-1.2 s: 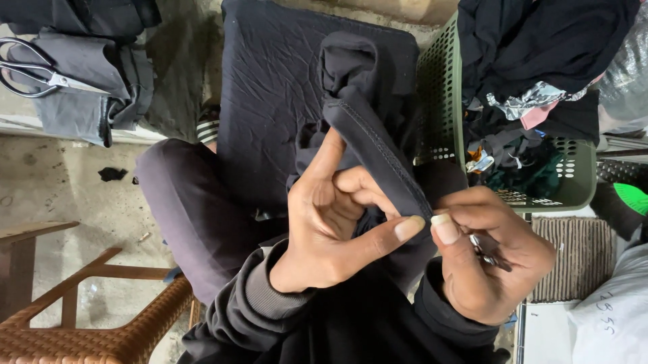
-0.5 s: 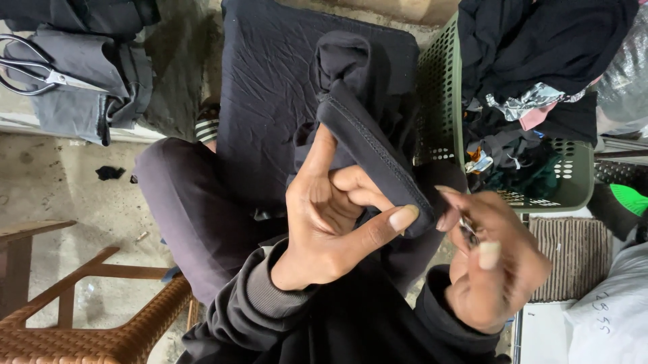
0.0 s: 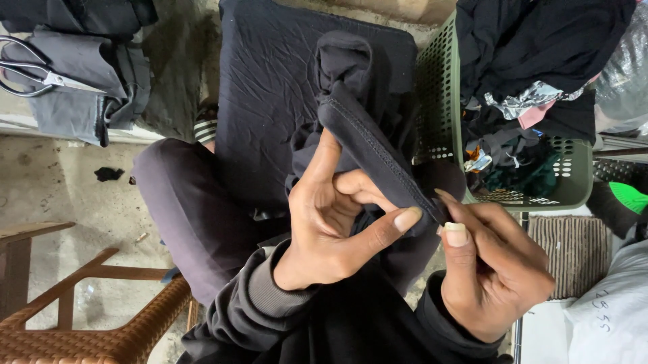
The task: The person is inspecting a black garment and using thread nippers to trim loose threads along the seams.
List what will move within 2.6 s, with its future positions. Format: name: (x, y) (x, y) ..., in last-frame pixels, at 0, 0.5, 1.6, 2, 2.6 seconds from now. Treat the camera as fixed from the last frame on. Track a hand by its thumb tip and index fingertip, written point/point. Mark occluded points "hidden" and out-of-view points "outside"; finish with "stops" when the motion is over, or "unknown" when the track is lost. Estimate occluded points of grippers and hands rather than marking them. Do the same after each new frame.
black garment: (356, 126) (344, 134) (346, 132) (338, 134) (328, 147)
metal thread nippers: (444, 219) (422, 208) (435, 212) (400, 153) (402, 93)
left hand: (410, 219)/(340, 109) (368, 203)/(357, 115) (386, 212)/(340, 124) (371, 214)/(367, 164) (276, 222)/(254, 195)
right hand: (454, 218)/(445, 196) (388, 200)/(387, 179) (443, 224)/(429, 198) (393, 160)/(386, 154) (393, 90)/(396, 92)

